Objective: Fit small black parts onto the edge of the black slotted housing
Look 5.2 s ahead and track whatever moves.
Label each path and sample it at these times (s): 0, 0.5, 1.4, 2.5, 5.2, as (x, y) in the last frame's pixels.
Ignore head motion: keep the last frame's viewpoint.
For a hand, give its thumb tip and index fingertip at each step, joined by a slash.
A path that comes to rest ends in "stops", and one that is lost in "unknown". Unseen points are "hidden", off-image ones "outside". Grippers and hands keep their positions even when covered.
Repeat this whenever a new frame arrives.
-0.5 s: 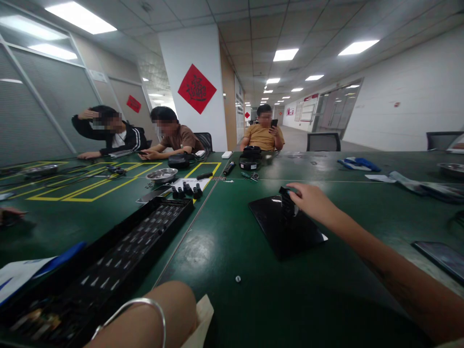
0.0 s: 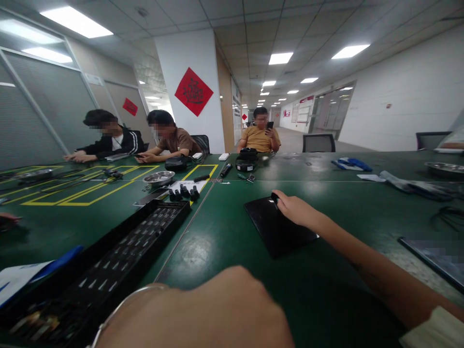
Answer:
right hand: (278, 201)/(274, 192) (287, 194)/(281, 190) (299, 211)/(293, 205) (299, 214)/(290, 208) (295, 214)/(290, 209)

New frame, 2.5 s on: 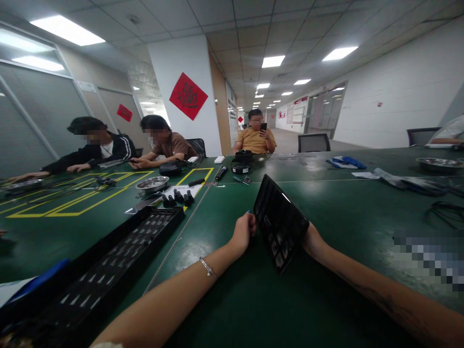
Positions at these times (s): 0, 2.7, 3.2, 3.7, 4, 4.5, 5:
black plate with stand bracket: (280, 222) (274, 224) (275, 224) (274, 223) (276, 224) (274, 224) (271, 226)

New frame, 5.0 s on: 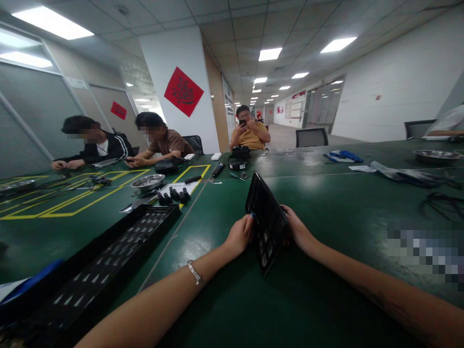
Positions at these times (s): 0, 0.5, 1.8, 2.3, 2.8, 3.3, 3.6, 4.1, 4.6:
black plate with stand bracket: (266, 221) (262, 223) (257, 223) stops

